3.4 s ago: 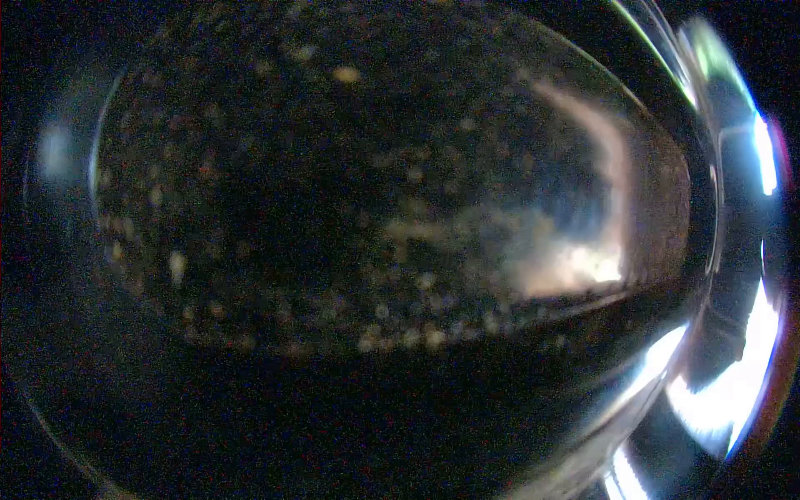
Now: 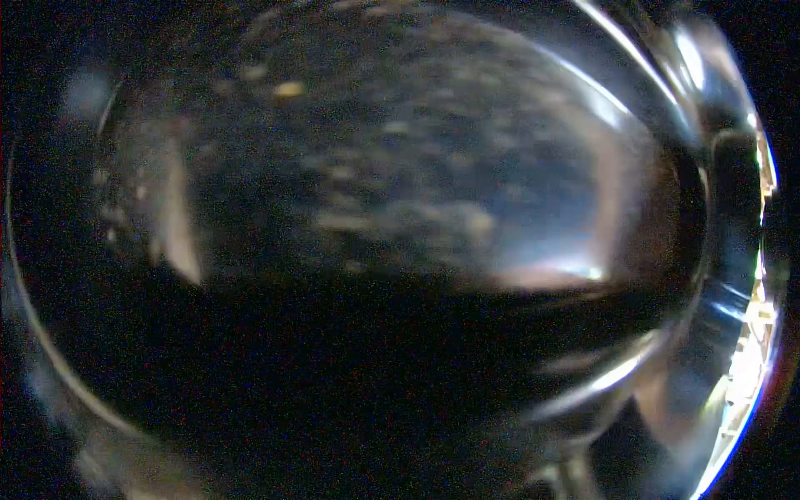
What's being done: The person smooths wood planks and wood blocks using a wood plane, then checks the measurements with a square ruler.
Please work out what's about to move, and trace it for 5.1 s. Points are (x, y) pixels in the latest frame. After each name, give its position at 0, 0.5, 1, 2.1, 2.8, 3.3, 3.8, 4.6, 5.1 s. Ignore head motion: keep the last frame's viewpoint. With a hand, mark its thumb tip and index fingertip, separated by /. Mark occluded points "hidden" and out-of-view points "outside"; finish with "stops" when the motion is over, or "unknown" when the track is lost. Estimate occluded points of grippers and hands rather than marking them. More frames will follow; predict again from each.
wooden-handled chisel: hidden (696, 85) (696, 85) (696, 85) (730, 97) hidden hidden (720, 73) (721, 73)

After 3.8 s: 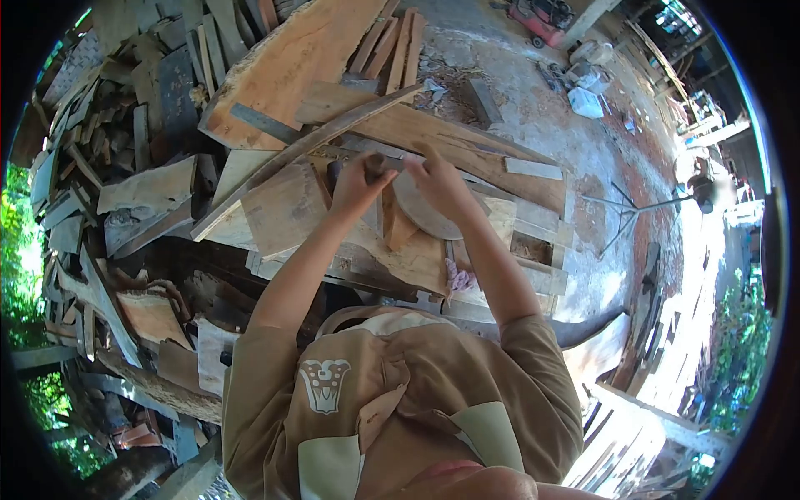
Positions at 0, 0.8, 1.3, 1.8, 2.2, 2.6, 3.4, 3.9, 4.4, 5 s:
wooden-handled chisel: (375, 167) (369, 167) (368, 171) (372, 173) (364, 157) (353, 154) (354, 152) (370, 154) (390, 158) (397, 154)
short wooden striking block: (428, 154) (462, 164) (398, 160) (417, 168) (449, 220) stops
left hand: (392, 177)/(381, 167) (389, 169)/(376, 165) (385, 171)/(371, 163) (386, 177)/(372, 171) (383, 164)/(368, 159) (383, 159)/(359, 160) (378, 148)/(363, 147) (392, 154)/(373, 150) (412, 160)/(392, 155) (417, 156)/(399, 153)
right hand: (408, 163)/(419, 158) (478, 184)/(492, 164) (424, 186)/(425, 143) (428, 200)/(432, 167) (455, 239)/(463, 213) (448, 243)/(461, 224) stops

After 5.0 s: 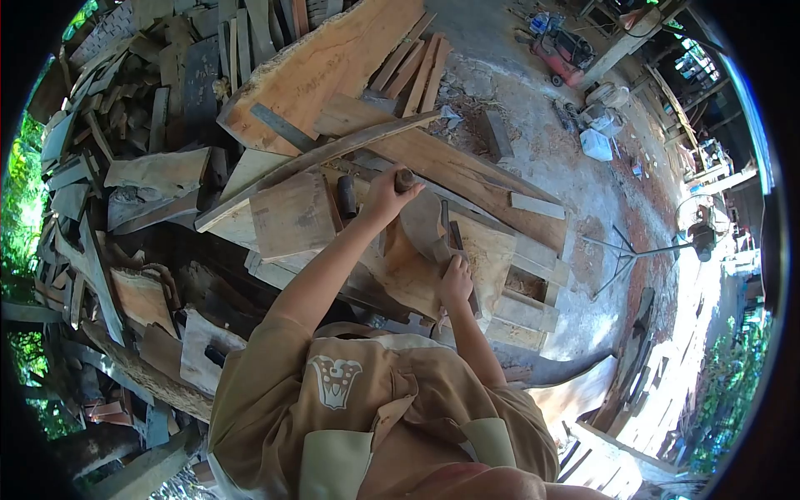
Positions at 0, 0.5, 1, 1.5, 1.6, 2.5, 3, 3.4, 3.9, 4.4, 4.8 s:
wooden-handled chisel: (404, 181) (384, 168) (379, 166) (384, 176) (383, 176) (388, 181) (388, 188) (386, 183) (360, 177) (362, 181) (383, 178)
short wooden striking block: (446, 255) (445, 253) (445, 253) (445, 252) (445, 253) (414, 132) (393, 175) (420, 212) (388, 235) stops
left hand: (422, 187)/(406, 181) (406, 174)/(395, 163) (401, 171)/(389, 166) (405, 180)/(391, 175) (404, 180)/(390, 175) (403, 185)/(392, 177) (403, 187)/(394, 172) (401, 183)/(390, 179) (379, 179)/(370, 179) (381, 179)/(371, 180) (404, 182)/(390, 178)
right hand: (444, 271)/(455, 261) (443, 271)/(455, 261) (444, 270)/(456, 261) (443, 270)/(457, 260) (444, 269)/(458, 257) (415, 173)/(421, 133) (403, 199)/(405, 163) (419, 230)/(436, 199) (394, 256)/(398, 221) stops

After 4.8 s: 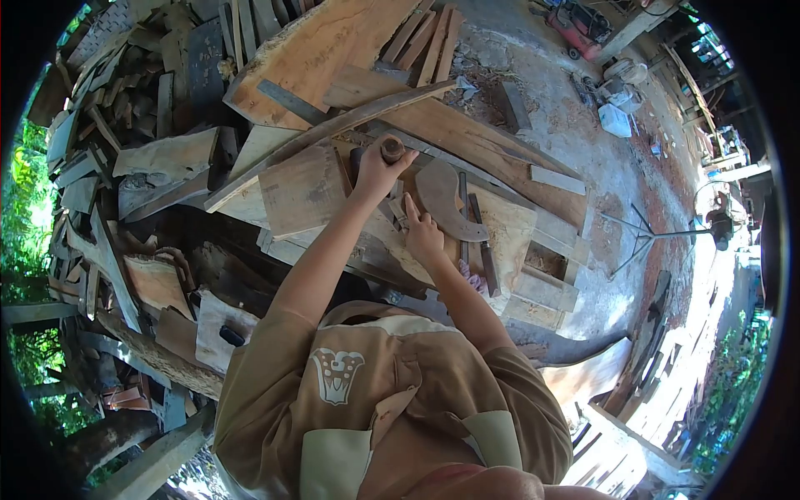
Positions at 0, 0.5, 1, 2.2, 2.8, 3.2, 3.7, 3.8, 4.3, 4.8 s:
wooden-handled chisel: (391, 151) (395, 152) (395, 156) (391, 161) (392, 156) (387, 157) (376, 155) (371, 152) (360, 152) (343, 152)
short wooden striking block: (402, 211) (432, 190) (404, 135) (397, 146) (472, 209) stops
left hand: (414, 155)/(400, 151) (417, 153)/(403, 151) (412, 152)/(400, 148) (410, 158)/(405, 147) (412, 157)/(399, 154) (408, 157)/(396, 159) (398, 152)/(389, 157) (394, 151)/(386, 155) (381, 147)/(375, 150) (363, 143)/(359, 148)
right hand: (406, 232)/(410, 197) (436, 198)/(442, 170) (432, 166)/(417, 130) (412, 171)/(408, 134) (471, 223)/(486, 200) stops

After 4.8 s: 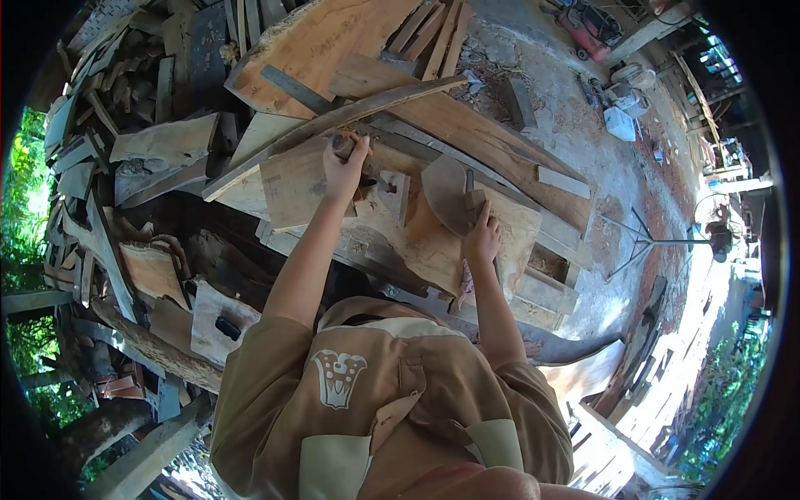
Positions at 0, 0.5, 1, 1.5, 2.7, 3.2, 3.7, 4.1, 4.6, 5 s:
wooden-handled chisel: (344, 147) (336, 142) (379, 146) (406, 139) (404, 128) (412, 127) (413, 129) (415, 134) (409, 135) (408, 135)
short wooden striking block: (476, 207) (477, 207) (478, 206) (479, 206) (481, 205) (518, 64) (469, 54) (479, 67) (469, 168) (485, 208)
left hand: (365, 138)/(361, 143) (357, 134)/(353, 138) (396, 154)/(393, 134) (426, 153)/(412, 133) (425, 136)/(394, 123) (426, 134)/(396, 121) (426, 137)/(398, 127) (428, 140)/(406, 138) (425, 139)/(404, 136) (434, 142)/(422, 141)
right hand: (471, 226)/(490, 203) (472, 225)/(491, 202) (475, 223)/(491, 202) (476, 226)/(493, 202) (476, 227)/(495, 201) (510, 103)/(530, 65) (459, 98)/(474, 58) (470, 110)/(483, 73) (470, 190)/(480, 161) (481, 230)/(498, 205)

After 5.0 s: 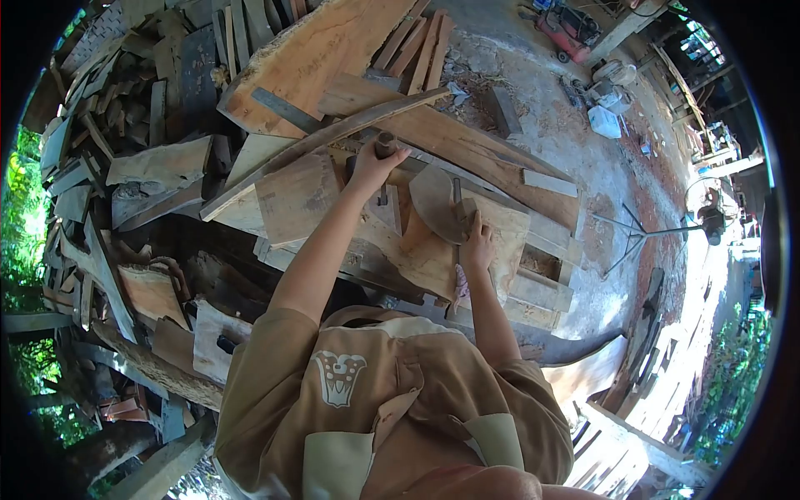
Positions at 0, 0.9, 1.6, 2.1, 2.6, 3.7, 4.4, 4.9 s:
wooden-handled chisel: (384, 149) (385, 145) (387, 144) (387, 147) (395, 150) (393, 149) (396, 149) (368, 144)
short wooden striking block: (468, 215) (468, 214) (470, 215) (464, 160) (400, 114) (447, 163) (426, 212) (424, 213)
left hand: (408, 153)/(397, 153) (409, 148)/(396, 154) (407, 145)/(395, 153) (409, 151)/(397, 152) (412, 154)/(400, 151) (413, 154)/(403, 153) (416, 158)/(406, 151) (395, 140)/(373, 140)
right hand: (465, 237)/(480, 211) (466, 236)/(481, 212) (467, 236)/(482, 210) (470, 181)/(478, 154) (415, 140)/(407, 107) (444, 182)/(456, 158) (431, 234)/(437, 203) (433, 234)/(434, 204)

